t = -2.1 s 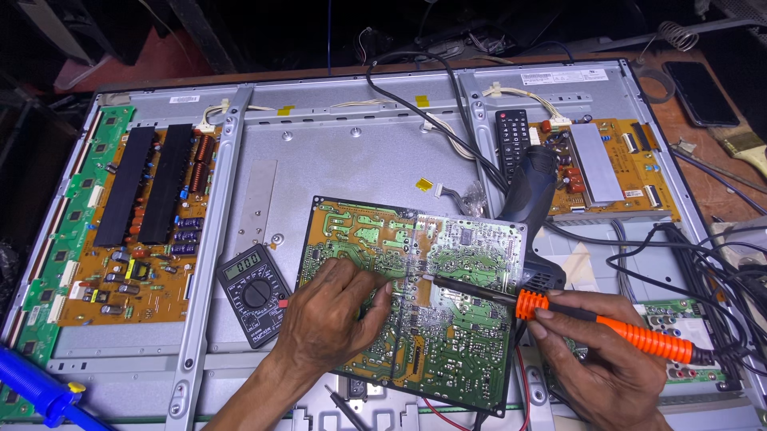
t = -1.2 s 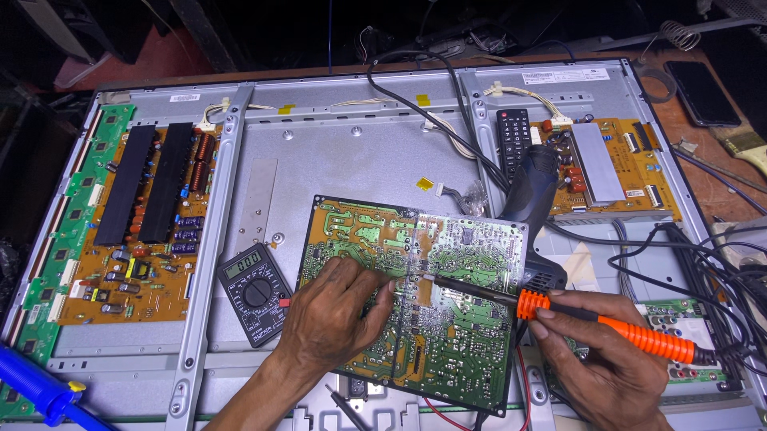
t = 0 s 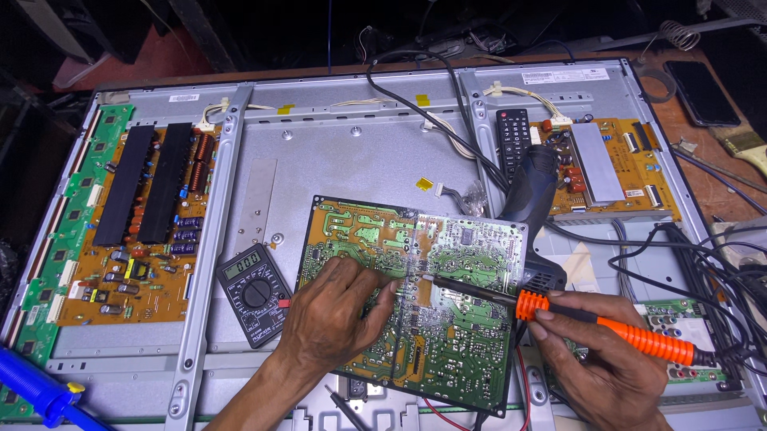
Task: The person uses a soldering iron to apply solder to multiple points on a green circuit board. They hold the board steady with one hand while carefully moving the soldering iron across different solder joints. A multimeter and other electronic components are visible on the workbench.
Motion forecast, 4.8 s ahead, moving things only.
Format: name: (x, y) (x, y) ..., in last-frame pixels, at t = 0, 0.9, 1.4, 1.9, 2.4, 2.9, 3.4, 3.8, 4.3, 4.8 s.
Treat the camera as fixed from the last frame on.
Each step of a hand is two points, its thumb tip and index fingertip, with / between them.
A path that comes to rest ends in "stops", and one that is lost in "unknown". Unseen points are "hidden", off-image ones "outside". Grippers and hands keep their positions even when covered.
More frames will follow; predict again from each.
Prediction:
orange-handled soldering iron: (566, 314) (577, 301) (578, 281) (562, 284) stops
blue and yellow spool of solder wire: (404, 278) (355, 306) (403, 251) stops
left hand: (391, 282)/(382, 287) (376, 286)/(368, 290) (391, 260)/(379, 262) (393, 263)/(383, 265) (391, 259)/(377, 269) stops
right hand: (536, 326)/(549, 316) (553, 312)/(566, 307) (546, 289)/(558, 278) (534, 293)/(546, 284) stops

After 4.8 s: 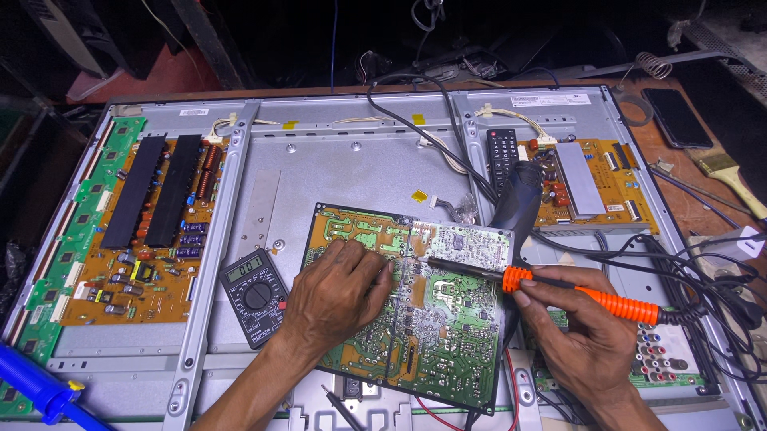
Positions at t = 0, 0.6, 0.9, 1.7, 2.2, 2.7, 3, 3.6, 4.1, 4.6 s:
blue and yellow spool of solder wire: (400, 259) (399, 259) (400, 258) (401, 258) (401, 258) (362, 285) (350, 286) (331, 288) (315, 309) (309, 307)
left hand: (388, 262)/(374, 270) (387, 262)/(375, 272) (388, 262)/(374, 272) (389, 263)/(378, 269) (390, 263)/(377, 269) (373, 270)/(362, 275) (371, 261)/(362, 268) (357, 270)/(351, 272) (341, 293)/(333, 292) (339, 287)/(330, 290)

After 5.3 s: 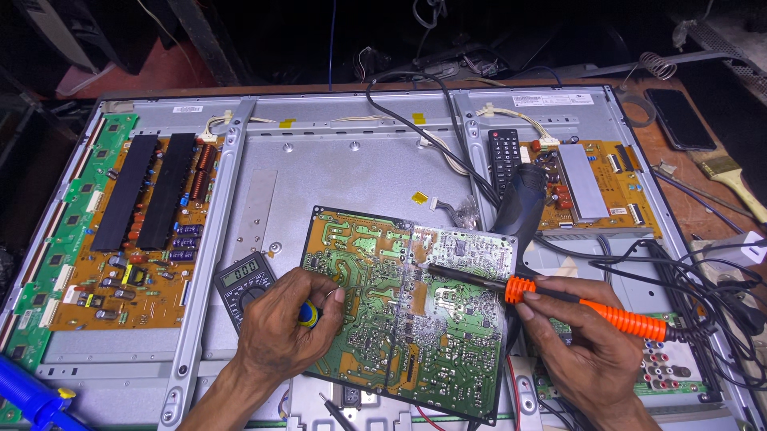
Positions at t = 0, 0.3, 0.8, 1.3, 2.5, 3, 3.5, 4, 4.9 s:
blue and yellow spool of solder wire: (308, 315) (307, 315) (307, 315) (307, 314) (394, 289) stops
left hand: (338, 292)/(329, 297) (338, 292)/(329, 297) (337, 293)/(329, 296) (336, 291)/(325, 300) (383, 297)/(365, 314) stops
right hand: (522, 308)/(535, 298) (522, 309)/(535, 299) (521, 308)/(534, 298) (522, 308)/(535, 298) (525, 316)/(537, 313) stops

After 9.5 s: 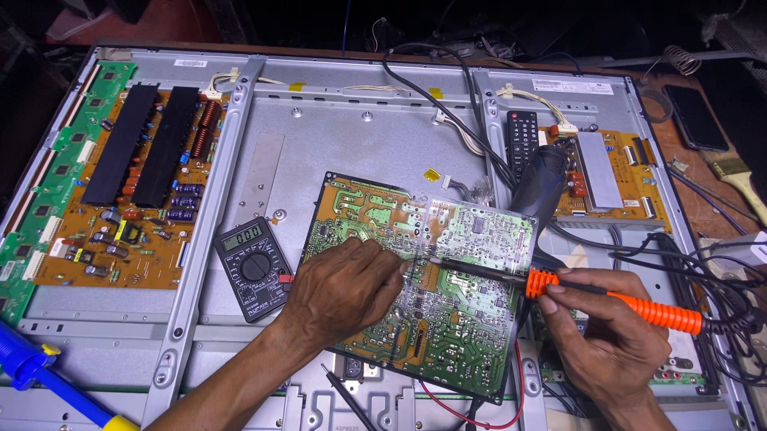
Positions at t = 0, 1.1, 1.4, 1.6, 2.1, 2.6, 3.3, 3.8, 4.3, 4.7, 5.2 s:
orange-handled soldering iron: (570, 287) (617, 289) (625, 268) (599, 254) (644, 293) (615, 300) (610, 297) (607, 294) (608, 295) (614, 295) (619, 294)
blue and yellow spool of solder wire: (410, 260) (421, 271) (444, 271) (436, 284) (437, 288) (444, 288) (443, 286) stops
left hand: (403, 264)/(388, 272) (404, 281)/(410, 275) (436, 278)/(434, 278) (430, 289)/(427, 287) (427, 287)/(414, 300) (428, 290)/(409, 306) (428, 289)/(410, 303) (427, 289)/(409, 302) (427, 291)/(411, 304) (427, 291)/(411, 304) (428, 284)/(411, 298)
right hand: (545, 295)/(560, 292) (587, 293)/(601, 292) (585, 273)/(605, 265) (569, 259)/(583, 253) (613, 291)/(620, 288) (588, 301)/(588, 302) (586, 296)/(587, 299) (584, 293)/(585, 296) (584, 295)/(585, 298) (591, 296)/(590, 297) (595, 294)/(598, 296)

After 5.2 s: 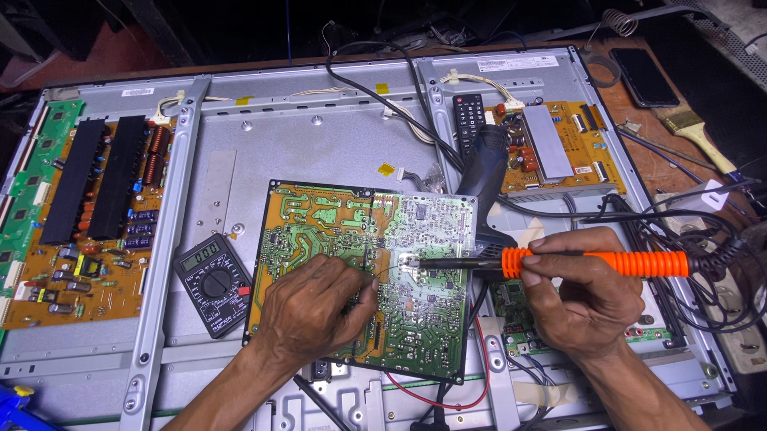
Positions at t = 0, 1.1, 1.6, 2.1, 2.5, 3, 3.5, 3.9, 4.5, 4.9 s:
orange-handled soldering iron: (552, 261) (515, 217) (501, 250) (502, 250) (499, 251) (499, 252) (498, 250) stops
blue and yellow spool of solder wire: (383, 273) (318, 240) (341, 272) (348, 275) stops
left hand: (371, 277)/(356, 293) (312, 247)/(303, 256) (326, 277)/(317, 290) (336, 281)/(323, 293) stops
right hand: (531, 264)/(534, 265) (490, 231)/(503, 218) (487, 260)/(493, 254) (488, 259)/(493, 257) (486, 259)/(490, 255) (484, 259)/(488, 255) (486, 259)/(488, 253) (486, 254)/(491, 248) stops

